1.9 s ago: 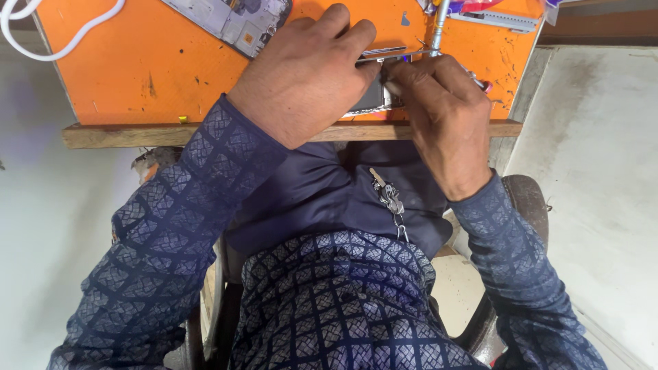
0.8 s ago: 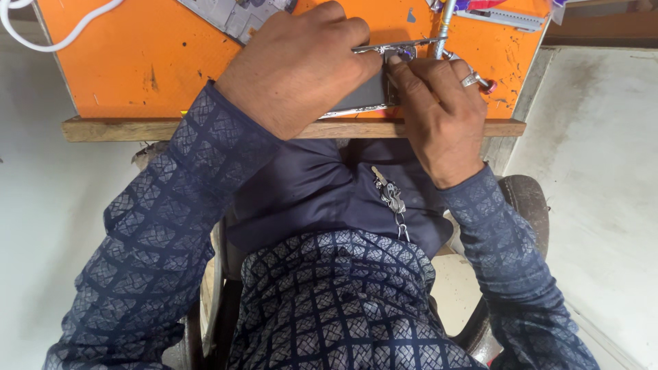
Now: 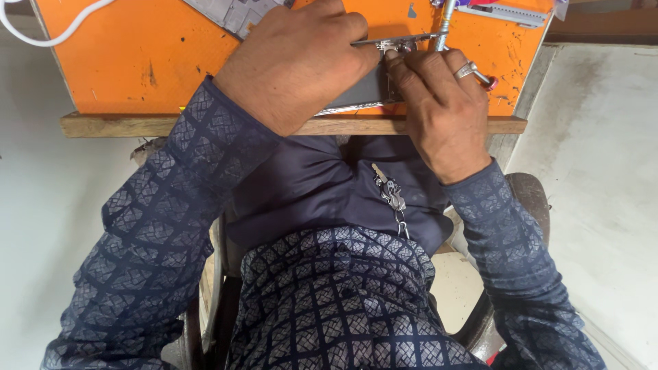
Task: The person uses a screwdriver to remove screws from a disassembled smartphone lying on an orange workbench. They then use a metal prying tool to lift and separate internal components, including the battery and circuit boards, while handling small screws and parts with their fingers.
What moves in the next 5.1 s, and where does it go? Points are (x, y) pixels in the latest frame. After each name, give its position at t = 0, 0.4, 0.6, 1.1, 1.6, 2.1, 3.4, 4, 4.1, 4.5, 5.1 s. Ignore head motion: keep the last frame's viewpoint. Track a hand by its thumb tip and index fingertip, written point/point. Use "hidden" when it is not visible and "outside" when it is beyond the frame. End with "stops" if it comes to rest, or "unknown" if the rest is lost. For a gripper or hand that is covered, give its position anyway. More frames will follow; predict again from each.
light blue screwdriver with yellow band: (445, 24) (445, 24) (445, 24) (445, 24) (445, 24) (445, 24) (445, 24) (445, 24) (446, 20) (444, 19) (486, 48)
right hand: (413, 88)/(394, 57) (409, 92)/(396, 57) (415, 89)/(398, 58) (411, 98)/(394, 63) (397, 93)/(391, 68) (389, 95)/(391, 69) (414, 90)/(416, 64) (437, 42)/(458, 19) (433, 32)/(455, 12) (433, 18)/(454, 11) (480, 53)/(543, 13)

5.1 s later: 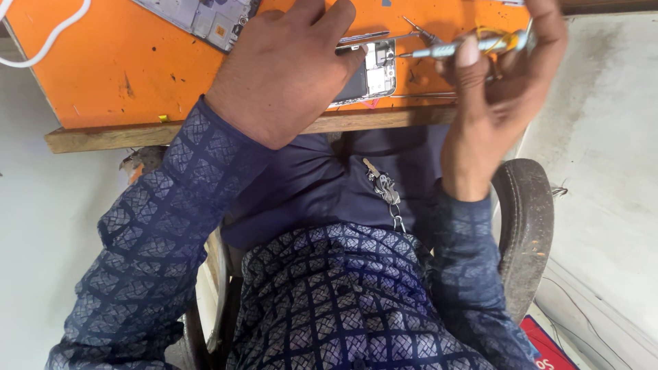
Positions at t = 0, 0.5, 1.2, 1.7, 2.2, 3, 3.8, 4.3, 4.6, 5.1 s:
light blue screwdriver with yellow band: (465, 47) (442, 58) (436, 57) (435, 60) (432, 62) (435, 70) (432, 73) (430, 72) (443, 73) (430, 66)
left hand: (330, 75)/(339, 57) (337, 72)/(338, 59) (339, 70)/(338, 57) (336, 69)/(337, 60) (336, 68)/(337, 59) (354, 80)/(344, 65) (349, 71)/(341, 63) (347, 72)/(341, 66) (340, 74)/(337, 65) (339, 75)/(335, 67)
right hand: (466, 48)/(531, 4) (441, 60)/(490, 33) (436, 58)/(483, 32) (435, 61)/(482, 37) (433, 63)/(484, 40) (435, 73)/(492, 47) (431, 74)/(486, 50) (429, 73)/(484, 49) (443, 72)/(500, 52) (430, 70)/(486, 48)

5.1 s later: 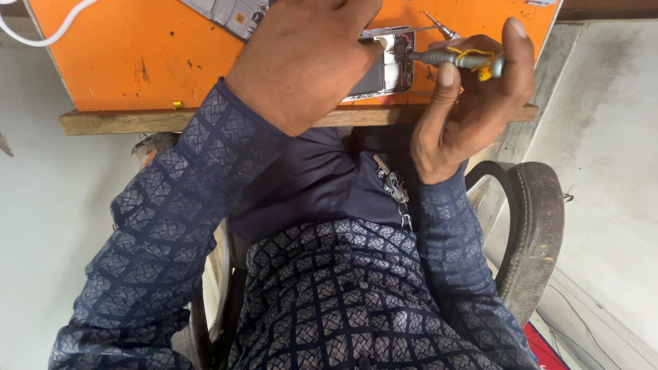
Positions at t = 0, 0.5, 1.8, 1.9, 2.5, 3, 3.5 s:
light blue screwdriver with yellow band: (452, 60) (449, 56) (447, 52) (448, 52) (460, 46) stops
right hand: (450, 64)/(511, 42) (450, 61)/(509, 42) (451, 56)/(512, 32) (452, 57)/(512, 33) (466, 47)/(525, 27) (460, 43)/(517, 21) (463, 47)/(518, 26)

